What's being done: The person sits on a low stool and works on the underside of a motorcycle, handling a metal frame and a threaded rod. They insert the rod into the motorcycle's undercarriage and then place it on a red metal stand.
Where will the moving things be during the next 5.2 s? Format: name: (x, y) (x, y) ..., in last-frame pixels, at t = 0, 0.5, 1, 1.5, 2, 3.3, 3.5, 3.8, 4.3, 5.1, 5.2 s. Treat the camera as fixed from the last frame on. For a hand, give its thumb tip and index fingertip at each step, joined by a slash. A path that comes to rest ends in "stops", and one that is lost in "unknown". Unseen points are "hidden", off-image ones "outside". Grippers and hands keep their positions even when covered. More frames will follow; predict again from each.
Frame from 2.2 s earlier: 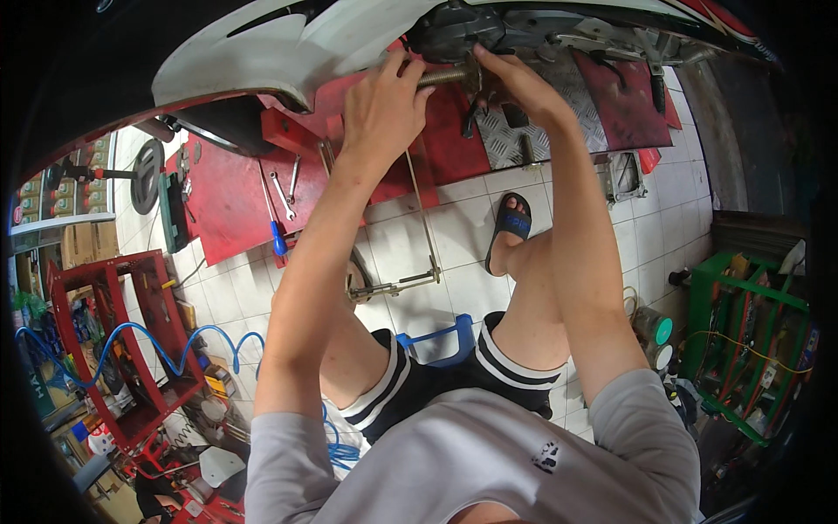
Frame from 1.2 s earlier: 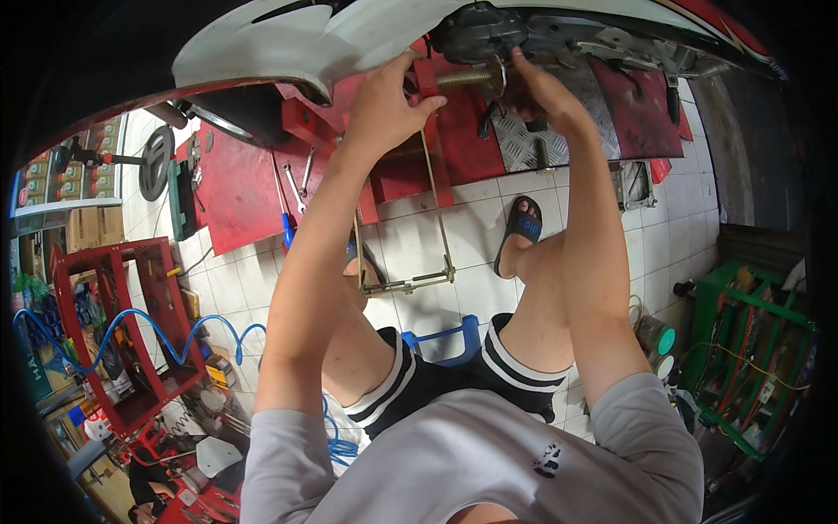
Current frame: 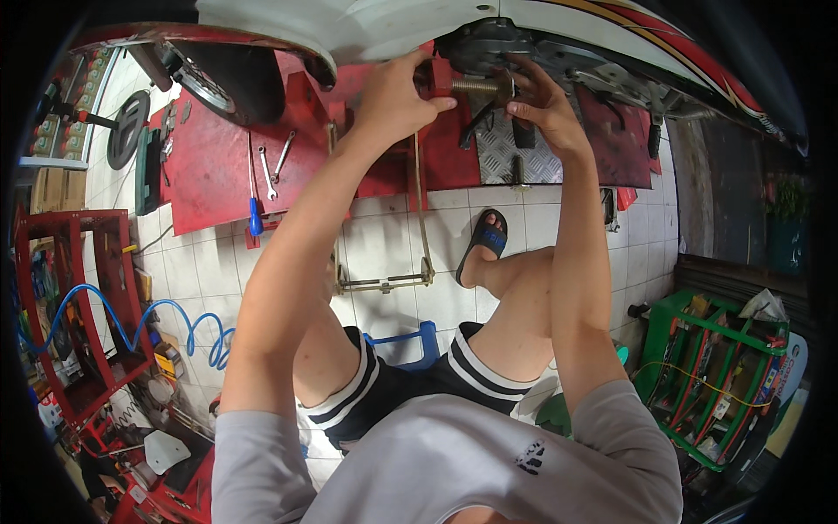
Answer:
left hand: (449, 101)/(430, 56) (459, 103)/(435, 57) (455, 99)/(433, 58) (453, 102)/(433, 58) (448, 104)/(426, 63) (457, 97)/(440, 72) (456, 89)/(439, 55) (454, 91)/(434, 51) (447, 97)/(432, 59) (453, 101)/(440, 60) (456, 100)/(440, 62)
right hand: (507, 102)/(510, 58) (518, 87)/(522, 66) (535, 73)/(525, 63) (515, 81)/(513, 69) (504, 86)/(504, 62) (524, 84)/(490, 100) (528, 79)/(494, 91) (519, 72)/(487, 87) (530, 76)/(496, 93) (528, 76)/(492, 103) (537, 70)/(497, 93)

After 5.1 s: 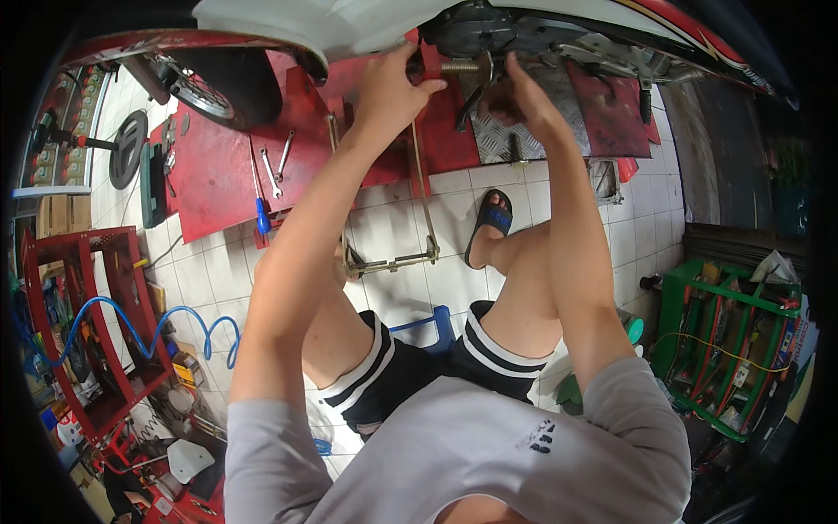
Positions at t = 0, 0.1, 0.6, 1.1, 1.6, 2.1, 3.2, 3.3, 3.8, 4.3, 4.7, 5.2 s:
threaded metal rod with disc end: (461, 67) (459, 65) (457, 65) (455, 65) (456, 67) (454, 67) (450, 68) (448, 68) stops
left hand: (439, 82)/(422, 46) (441, 81)/(422, 47) (441, 82)/(419, 44) (440, 83)/(422, 46) (439, 85)/(418, 48) (434, 84)/(416, 45) (411, 69)/(406, 60) (411, 68)/(403, 61) (412, 63)/(410, 71) (404, 60)/(412, 73) (406, 64)/(408, 75) (405, 56)/(408, 72)
right hand: (508, 51)/(479, 82) (516, 44)/(482, 72) (514, 51)/(484, 88) (516, 43)/(481, 75) (512, 42)/(481, 77) (511, 51)/(490, 93) (486, 75)/(475, 48) (485, 65)/(474, 53) (505, 44)/(477, 52) (505, 38)/(470, 41) (503, 39)/(473, 46) (506, 41)/(481, 45)

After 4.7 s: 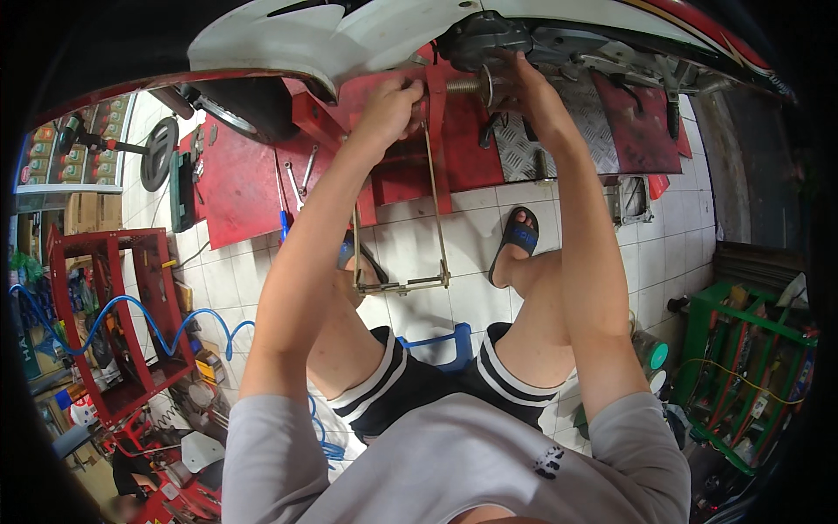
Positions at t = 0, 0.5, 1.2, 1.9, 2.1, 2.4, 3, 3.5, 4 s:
left hand: (420, 83)/(424, 94) (418, 75)/(424, 90) (420, 81)/(423, 95) (419, 92)/(414, 70) (425, 95)/(419, 66) (423, 99)/(416, 65) (435, 106)/(428, 66) (434, 98)/(425, 65) (434, 98)/(424, 66)

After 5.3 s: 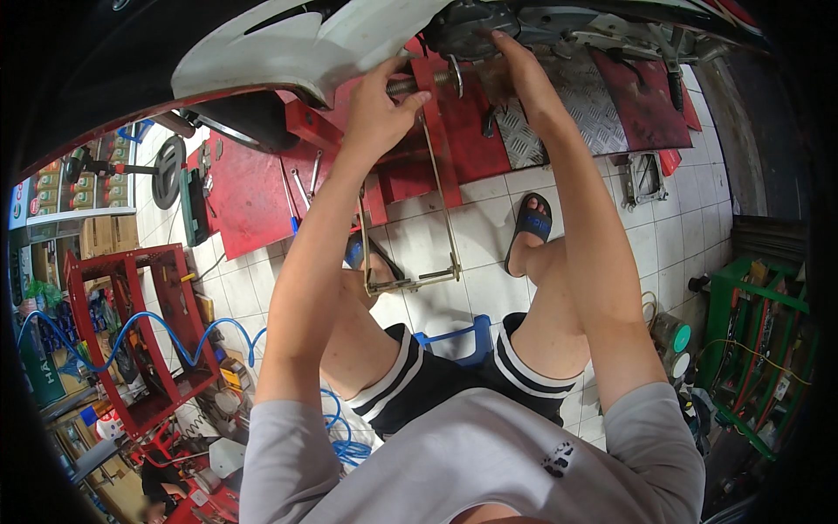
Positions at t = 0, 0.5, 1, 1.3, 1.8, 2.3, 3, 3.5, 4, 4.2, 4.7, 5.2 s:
threaded metal rod with disc end: (423, 84) (419, 86) (412, 87) (407, 86) (404, 89) (403, 88) (400, 88) (397, 90) (398, 89) (397, 92) (399, 89) (381, 101)
threaded metal rod with hex head: (544, 151) (544, 151) (544, 151) (544, 151) (544, 151) (544, 151) (544, 151) (544, 151) (544, 151) (544, 151) (546, 149) (535, 202)
left hand: (421, 92)/(412, 61) (409, 101)/(403, 68) (391, 94)/(377, 73) (389, 92)/(373, 66) (389, 89)/(377, 71) (391, 85)/(378, 66) (386, 79)/(374, 69) (384, 80)/(375, 69) (391, 81)/(379, 68) (395, 77)/(387, 68) (399, 88)/(389, 74) (401, 104)/(381, 83)
right hand: (493, 39)/(473, 40) (481, 41)/(465, 49) (489, 38)/(472, 46) (482, 38)/(465, 47) (484, 39)/(468, 46) (487, 38)/(470, 48) (484, 40)/(468, 50) (485, 43)/(472, 53) (502, 96)/(505, 109) (525, 145)/(528, 149) (554, 165)/(552, 155) (542, 198)/(548, 188)

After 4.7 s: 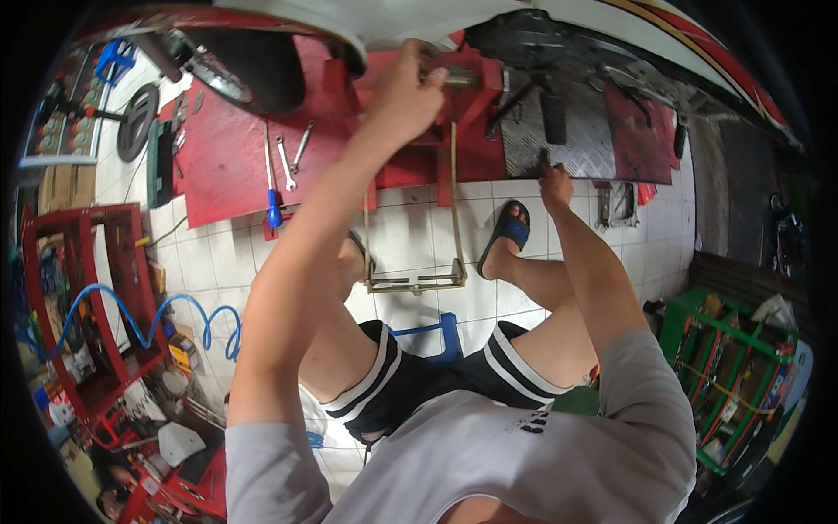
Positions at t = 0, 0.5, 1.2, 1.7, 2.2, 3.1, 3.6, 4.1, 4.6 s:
threaded metal rod with hex head: (546, 164) (540, 216) (218, 255) (224, 153) (254, 145) (277, 129) (282, 125) (288, 122) (285, 118)
left hand: (441, 74)/(431, 57) (445, 93)/(425, 65) (322, 162)/(308, 116) (255, 103)/(261, 86) (270, 105)/(282, 128) (279, 127)/(288, 101) (277, 127)/(287, 100) (272, 123)/(291, 102) (272, 120)/(287, 92)
right hand: (544, 179)/(543, 169) (535, 210)/(541, 201) (387, 120)/(380, 114) (360, 103)/(360, 77) (352, 122)/(353, 86) (307, 141)/(288, 123) (302, 145)/(288, 124) (319, 160)/(307, 158) (330, 157)/(321, 160)

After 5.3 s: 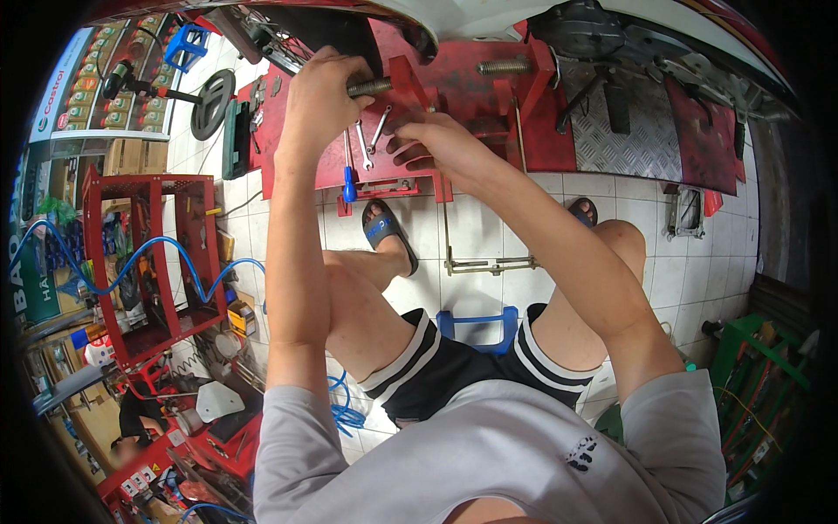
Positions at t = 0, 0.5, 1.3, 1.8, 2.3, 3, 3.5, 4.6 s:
left hand: (360, 94)/(368, 71) (371, 93)/(373, 69) (373, 85)/(376, 64) (369, 92)/(375, 59) (363, 101)/(369, 76) (377, 94)/(380, 68) (374, 89)/(374, 68) (373, 88)/(378, 69)
right hand: (396, 131)/(386, 134) (402, 129)/(389, 128) (406, 130)/(393, 129) (410, 128)/(396, 128) (409, 125)/(398, 125) (416, 121)/(401, 123) (420, 119)/(406, 120) (420, 116)/(405, 116)

